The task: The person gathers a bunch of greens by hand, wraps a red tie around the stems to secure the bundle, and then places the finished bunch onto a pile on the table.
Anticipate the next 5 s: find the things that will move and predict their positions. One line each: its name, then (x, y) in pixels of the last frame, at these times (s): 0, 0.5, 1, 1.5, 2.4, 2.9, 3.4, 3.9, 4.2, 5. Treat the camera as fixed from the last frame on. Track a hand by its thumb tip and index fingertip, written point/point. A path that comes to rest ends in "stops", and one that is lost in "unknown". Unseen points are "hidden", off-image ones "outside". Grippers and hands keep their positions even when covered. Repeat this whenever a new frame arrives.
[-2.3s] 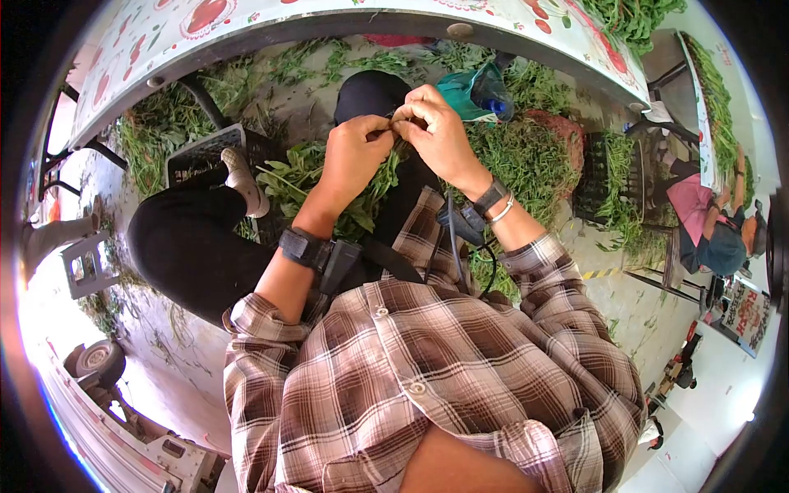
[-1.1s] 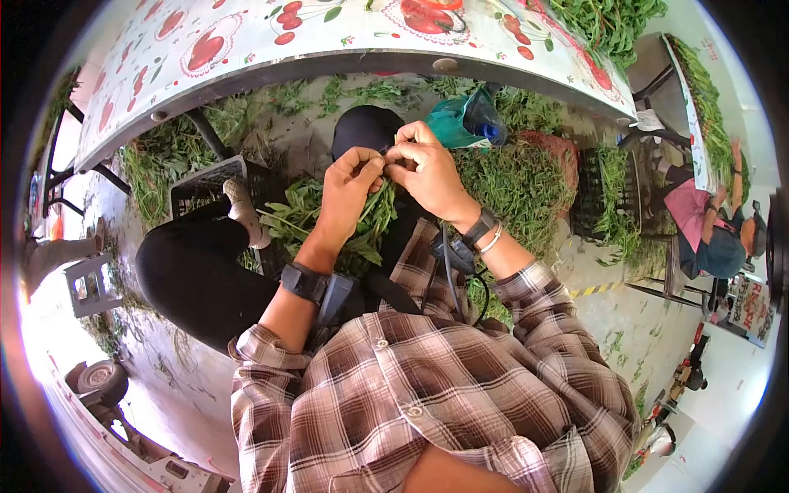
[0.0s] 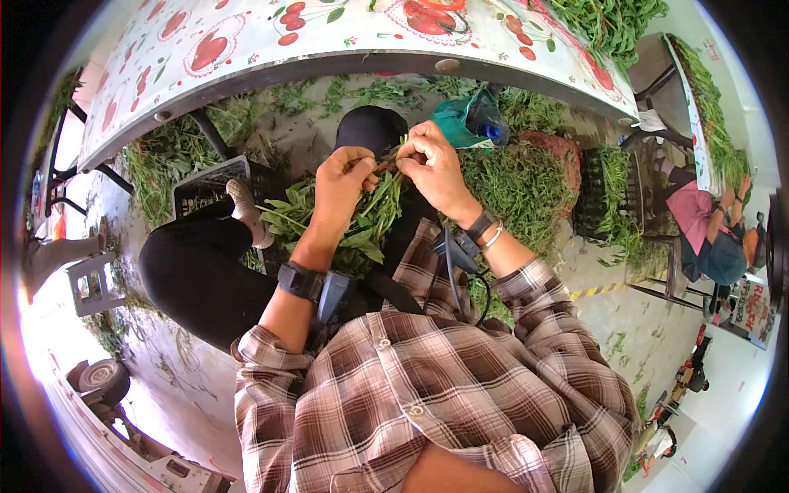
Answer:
left hand: (369, 161)/(372, 159) (362, 160)/(372, 150) (383, 155)/(394, 158) (386, 158)/(389, 154) (392, 162)/(379, 136) (385, 165)/(374, 142) (385, 171)/(374, 146) (388, 173)/(380, 151) (389, 174)/(382, 155) (381, 171)/(369, 155)

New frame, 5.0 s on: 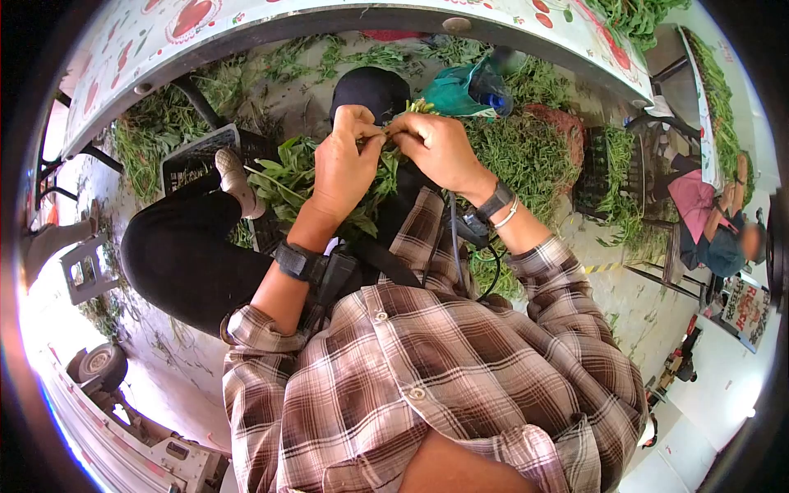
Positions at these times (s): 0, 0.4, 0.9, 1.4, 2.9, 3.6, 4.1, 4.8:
bunch of leafy greens: (371, 191) (372, 189) (371, 190) (378, 174) (358, 150) (302, 105) (313, 75) (272, 71)
thin red tie: (387, 132) (395, 136) (396, 137) (405, 133) (361, 117) (307, 48) (294, 18) (251, 67)
left hand: (379, 136)/(366, 118) (384, 141)/(382, 132) (387, 140)/(387, 132) (379, 135)/(376, 131) (383, 125)/(359, 98) (301, 54)/(341, 37) (346, 49)/(350, 14) (318, 90)/(337, 26)
right hand: (399, 138)/(395, 130) (403, 136)/(399, 134) (401, 133)/(398, 133) (431, 132)/(427, 122) (411, 148)/(412, 88) (335, 155)/(333, 128) (316, 8)/outside (246, 18)/outside

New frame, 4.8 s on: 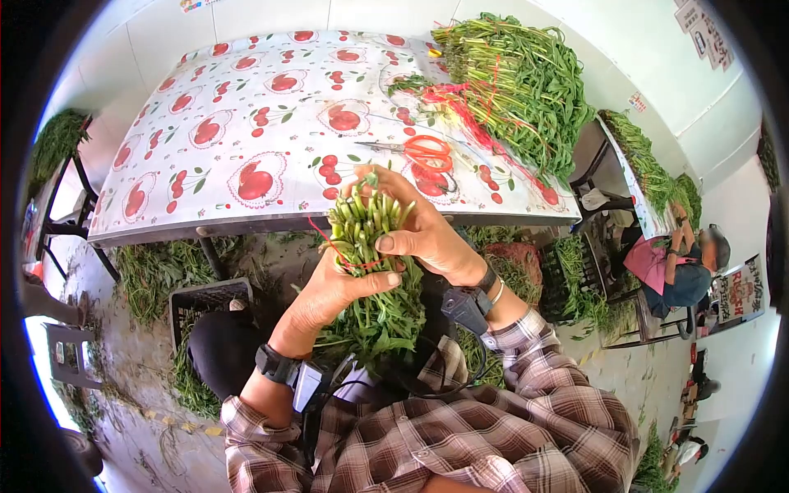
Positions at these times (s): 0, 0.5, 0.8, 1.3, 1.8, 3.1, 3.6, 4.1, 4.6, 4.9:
bunch of leafy greens: (372, 269) (381, 246) (381, 261) (372, 263) (374, 266) (346, 279) (356, 286) (370, 294) (362, 296) (361, 298)
thin red tie: (357, 264) (378, 241) (380, 253) (355, 242) (361, 263) (360, 259) (378, 255) (366, 250) (356, 245) (356, 252)
left hand: (398, 283)/(395, 238) (407, 258)/(375, 216) (392, 265)/(384, 242) (381, 244)/(378, 222) (384, 277)/(380, 231) (361, 261)/(360, 212) (368, 246)/(367, 226) (389, 283)/(380, 240) (381, 266)/(373, 242) (384, 271)/(375, 249)
right hand: (377, 243)/(361, 176) (373, 203)/(375, 176) (389, 195)/(373, 183) (399, 211)/(379, 156) (377, 230)/(359, 203) (378, 311)/(349, 264) (386, 260)/(371, 208) (372, 226)/(370, 195) (380, 231)/(373, 218) (381, 229)/(375, 226)

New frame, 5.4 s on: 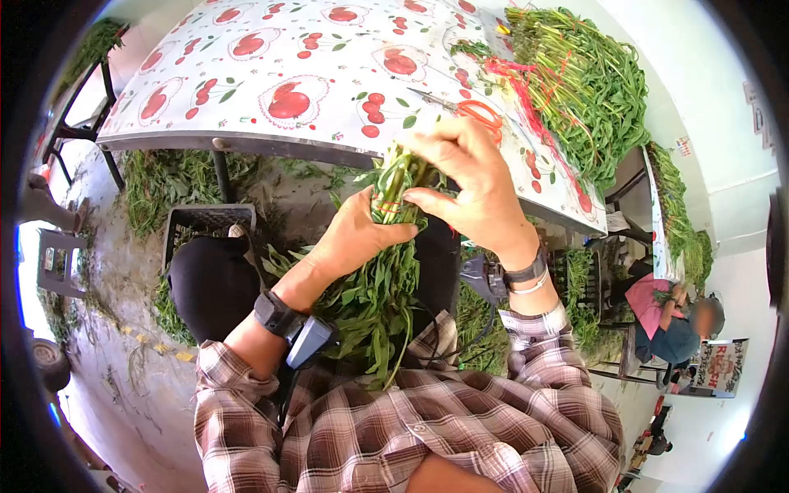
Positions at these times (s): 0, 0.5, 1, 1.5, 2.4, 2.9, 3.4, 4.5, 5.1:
bunch of leafy greens: (380, 255) (375, 258) (363, 268) (369, 256) (363, 260) (377, 248) (387, 249) (383, 254) (385, 256)
thin red tie: (390, 206) (395, 212) (393, 209) (384, 204) (382, 200) (397, 188) (392, 186) (393, 194) hidden
left hand: (414, 229)/(411, 200) (410, 231)/(402, 203) (399, 226)/(387, 199) (405, 225)/(391, 199) (405, 221)/(375, 189) (422, 219)/(388, 189) (410, 195)/(393, 181) (408, 198)/(392, 181) (409, 198)/(396, 188)
right hand: (421, 187)/(410, 145) (445, 150)/(440, 140) (406, 185)/(405, 171) (421, 189)/(439, 175) (396, 183)/(416, 182) (418, 157)/(432, 166) (418, 159)/(432, 165) (424, 157)/(426, 144) (425, 170)/(427, 166)

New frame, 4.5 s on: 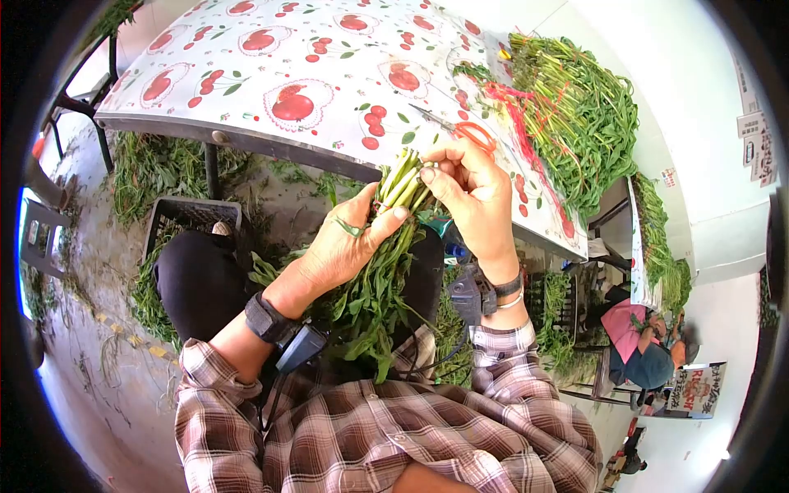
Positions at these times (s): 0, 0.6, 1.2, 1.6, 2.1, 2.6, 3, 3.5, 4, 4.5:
bunch of leafy greens: (376, 265) (377, 267) (372, 267) (373, 264) (386, 251) (380, 254) (378, 241) (371, 233) (383, 226) (371, 230)
thin red tie: (390, 207) hidden hidden hidden (390, 218) (388, 230) (375, 205) (360, 175) (381, 167) (374, 167)
left hand: (405, 212)/(389, 195) (406, 213)/(391, 201) (413, 233)/(399, 217) (412, 234)/(393, 205) (409, 229)/(405, 198) (415, 248)/(411, 203) (405, 226)/(403, 198) (390, 193)/(383, 171) (357, 178)/(363, 159) (346, 171)/(346, 167)
right hand: (426, 174)/(429, 162) (425, 186)/(426, 183) (401, 218)/(376, 162) (404, 222)/(380, 142) (401, 216)/(405, 131) (413, 185)/(403, 140) (467, 159)/(447, 99) (370, 240)/(376, 180) (387, 229)/(396, 185) (374, 238)/(385, 195)

